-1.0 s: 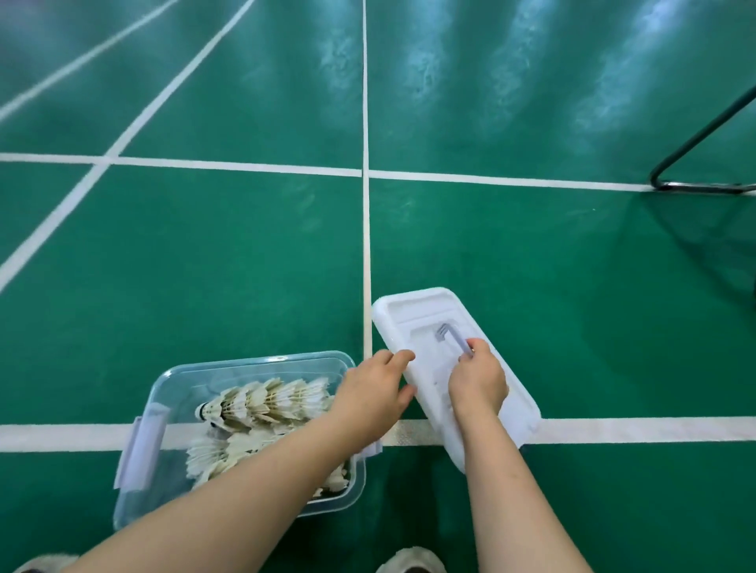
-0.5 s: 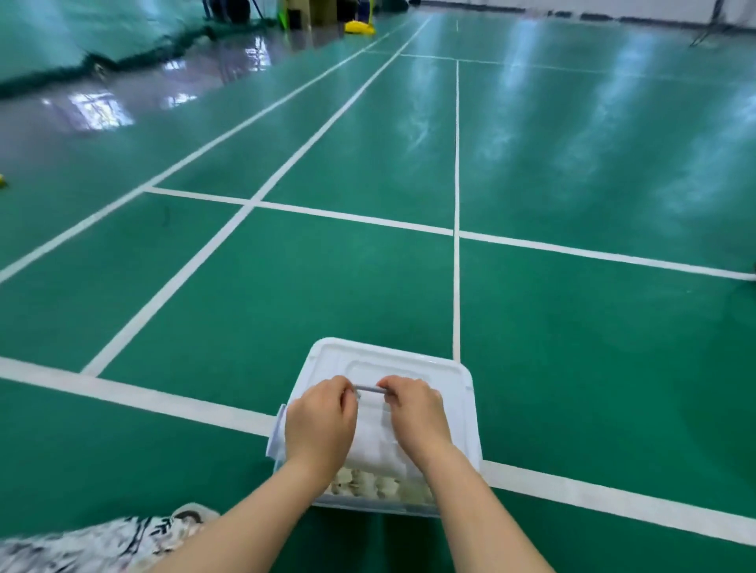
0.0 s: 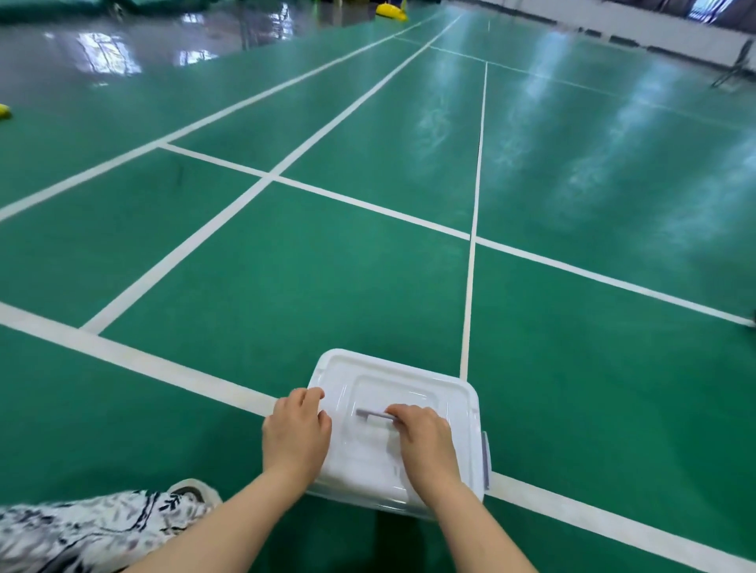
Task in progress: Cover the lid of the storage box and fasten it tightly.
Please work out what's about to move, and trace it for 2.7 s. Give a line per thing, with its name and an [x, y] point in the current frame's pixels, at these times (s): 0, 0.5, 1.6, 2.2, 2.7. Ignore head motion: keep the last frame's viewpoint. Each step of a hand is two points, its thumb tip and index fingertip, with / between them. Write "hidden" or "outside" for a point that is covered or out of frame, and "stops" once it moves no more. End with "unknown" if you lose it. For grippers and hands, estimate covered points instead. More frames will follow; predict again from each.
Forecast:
white storage box lid with gray handle: [390, 428] [390, 436] [392, 414] stops
left hand: [319, 406]/[318, 388] [323, 423]/[305, 389] [319, 378]/[309, 404] stops
right hand: [403, 417]/[383, 405] [394, 426]/[378, 418] [466, 415]/[494, 431] [467, 412]/[477, 423] [469, 413]/[472, 422]

